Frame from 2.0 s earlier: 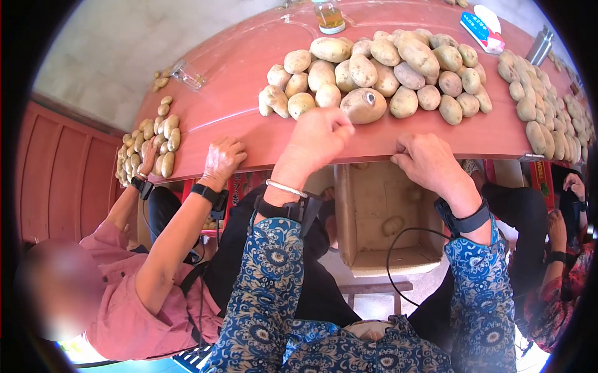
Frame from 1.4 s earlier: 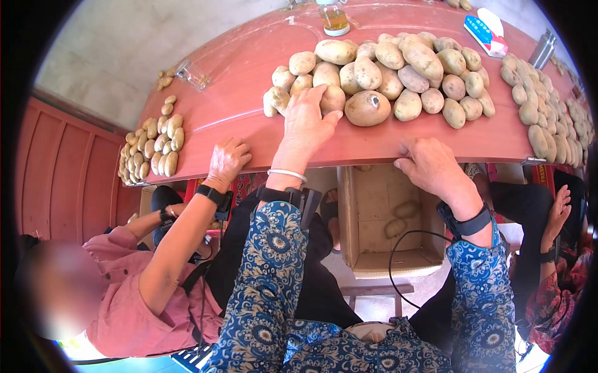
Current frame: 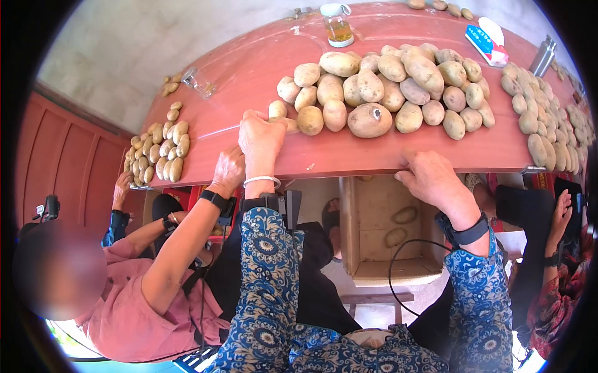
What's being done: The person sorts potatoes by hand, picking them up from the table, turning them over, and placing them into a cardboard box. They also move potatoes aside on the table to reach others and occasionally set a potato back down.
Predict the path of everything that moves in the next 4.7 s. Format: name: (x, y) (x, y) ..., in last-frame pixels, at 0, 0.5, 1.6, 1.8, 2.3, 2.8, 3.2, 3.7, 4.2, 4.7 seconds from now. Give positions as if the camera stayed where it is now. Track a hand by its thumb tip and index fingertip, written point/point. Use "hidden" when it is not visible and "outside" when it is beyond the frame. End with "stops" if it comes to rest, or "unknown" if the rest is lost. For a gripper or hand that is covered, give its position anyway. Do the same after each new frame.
left hand: (277, 122)/(263, 117) (279, 130)/(275, 136) (297, 139)/(281, 132) (308, 148)/(288, 139) (346, 178)/(333, 159) (345, 171)/(338, 157) (346, 166)/(342, 158) (388, 191)/(384, 185) (385, 172)/(392, 172) (381, 178)/(387, 173)
right hand: (404, 177)/(412, 168) (403, 176)/(412, 169) (402, 164)/(411, 156) (403, 163)/(413, 156) (399, 155)/(407, 149) (409, 142)/(414, 140) (412, 143)/(414, 144) (405, 158)/(411, 164) (406, 158)/(407, 167) (393, 164)/(410, 167)

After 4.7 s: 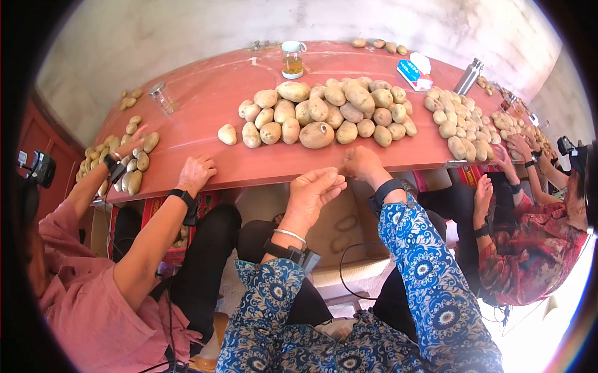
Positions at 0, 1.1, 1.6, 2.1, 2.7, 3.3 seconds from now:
left hand: (331, 173)/(334, 170) (338, 177)/(335, 171) (341, 189)/(340, 182) unknown
right hand: (336, 169)/(350, 171) (447, 199)/(441, 204) (456, 199)/(450, 203) unknown

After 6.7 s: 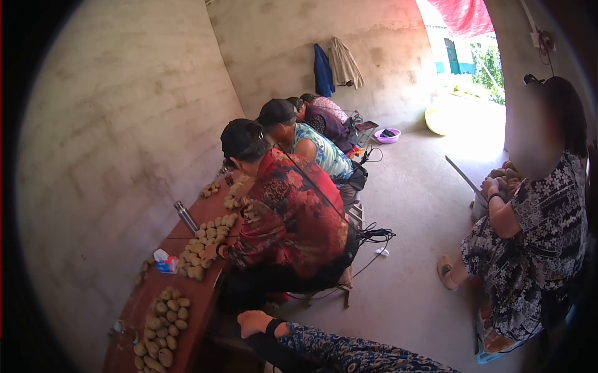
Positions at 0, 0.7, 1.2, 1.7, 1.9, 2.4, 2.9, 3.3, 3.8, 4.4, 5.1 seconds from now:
speckled oval potato: hidden hidden hidden (148, 346) (148, 346) (148, 346) (145, 345) (140, 349) (174, 363) (179, 372) hidden
long large potato: hidden hidden hidden (152, 322) (152, 322) (152, 322) (152, 322) (152, 322) (152, 322) (149, 321) (177, 359)
left hand: outside outside outside (167, 339)/(172, 341) (167, 345)/(171, 347) (143, 362)/(146, 362) (142, 355)/(143, 355) (139, 349)/(145, 350) (172, 359)/(174, 363) (159, 356)/(160, 356) (174, 359)/(175, 359)
right hand: (246, 334)/(246, 327) (244, 333)/(243, 327) (236, 344)/(239, 335) (226, 350)/(232, 342) (223, 349)/(229, 342) (139, 325)/(140, 323) (151, 349)/(148, 341) (142, 344)/(146, 344) (142, 321)/(147, 320) (153, 326)/(145, 315) (159, 349)/(162, 347)

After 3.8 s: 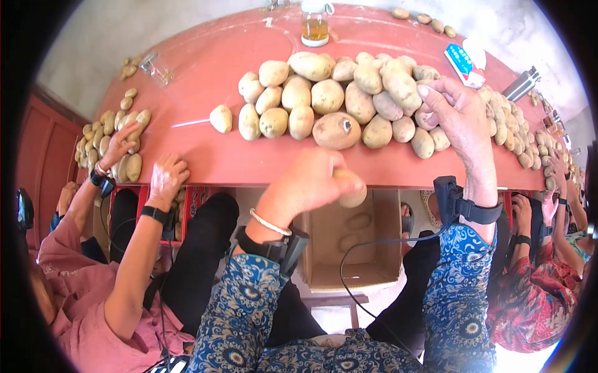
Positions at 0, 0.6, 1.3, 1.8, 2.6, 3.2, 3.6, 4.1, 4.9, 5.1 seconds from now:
speckled oval potato: (349, 188) (331, 210) hidden hidden hidden hidden hidden hidden hidden hidden
long large potato: (401, 86) (403, 81) (362, 190) hidden hidden hidden hidden hidden hidden hidden
pale oval potato: (367, 78) (367, 78) (367, 78) (367, 78) (373, 75) (352, 122) (342, 170) (345, 200) hidden hidden
purplish oval potato: (387, 105) (387, 105) (387, 105) (387, 105) hidden hidden (381, 107) (386, 104) (367, 157) (361, 175)
left hand: (357, 182)/(344, 178) (341, 140)/(340, 139) (365, 196)/(357, 181) (347, 180)/(341, 172) (343, 158)/(339, 153) (357, 138)/(339, 109) (362, 183)/(349, 173) (341, 220)/(341, 195) (361, 164)/(347, 128) (366, 174)/(358, 147)
right hand: (421, 88)/(421, 93) (399, 97)/(412, 70) (377, 160)/(374, 151) (397, 87)/(397, 82) (373, 82)/(389, 80) (381, 99)/(376, 101) (377, 109)/(383, 99) (388, 116)/(389, 90) (376, 157)/(364, 141) (368, 166)/(366, 157)

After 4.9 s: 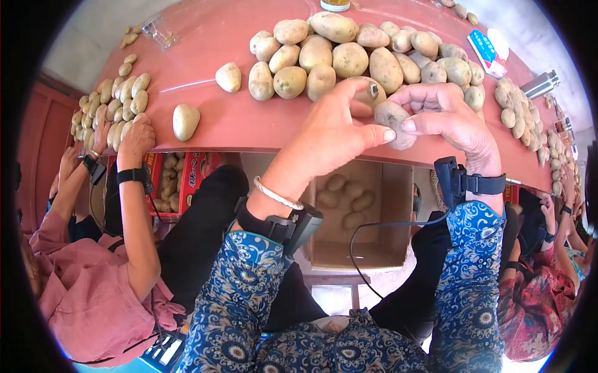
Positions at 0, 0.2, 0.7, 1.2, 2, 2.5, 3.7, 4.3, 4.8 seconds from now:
purplish oval potato: (395, 125) (387, 144) (345, 186) hidden hidden hidden hidden hidden hidden
large pale yellow potato: (334, 26) (334, 26) (334, 26) (328, 24) (320, 21) (313, 20) (378, 112) (367, 178) (359, 187)
brownish oblong potato: (454, 72) (454, 72) (454, 72) (454, 72) (454, 72) (454, 72) (454, 72) (454, 72) (440, 59)
left hand: (389, 131)/(373, 92) (394, 143)/(384, 114) (369, 149)/(361, 146) (360, 136)/(353, 132) (337, 92)/(309, 75) (372, 157)/(350, 141) (386, 148)/(375, 97) (357, 200)/(351, 168) (348, 205)/(344, 177)
right hand: (408, 125)/(392, 107) (400, 134)/(394, 124) (408, 72)/(405, 70) (315, 24)/(318, 5) outside/(330, 3) (341, 14)/(361, 22) (396, 104)/(376, 97) (446, 77)/(451, 61) (417, 59)/(415, 32)

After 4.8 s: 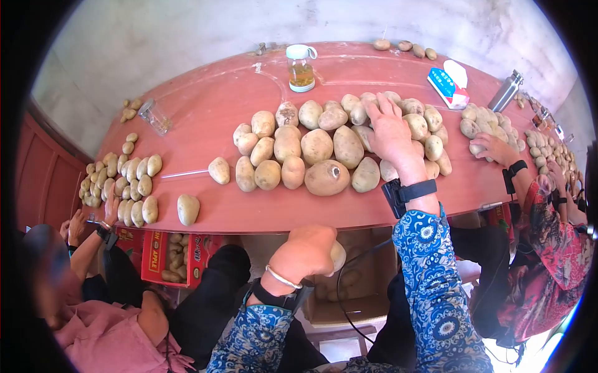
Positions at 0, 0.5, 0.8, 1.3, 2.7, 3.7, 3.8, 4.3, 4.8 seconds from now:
brownish oblong potato: (398, 118) (383, 111) (373, 153) (364, 259) hidden hidden hidden hidden hidden
pinkish tan potato: (333, 118) (333, 118) (333, 118) (333, 118) (358, 246) hidden hidden hidden hidden
small beige oval potato: hidden hidden (367, 109) (367, 109) (367, 109) (365, 110) (366, 122) (362, 243) hidden
left hand: (329, 270)/(324, 248) (328, 233)/(323, 228) (318, 229)/(314, 227) (320, 226)/(318, 223) (316, 221)/(318, 216) (319, 221)/(319, 213) (317, 220)/(318, 215) (325, 223)/(322, 215) (333, 223)/(330, 215)
right hand: (375, 128)/(369, 103) (395, 104)/(393, 97) (386, 132)/(373, 133) (379, 123)/(381, 118) (365, 225)/(367, 228) (361, 106)/(361, 103) (371, 115)/(365, 114) (384, 197)/(377, 192) (410, 140)/(420, 117)

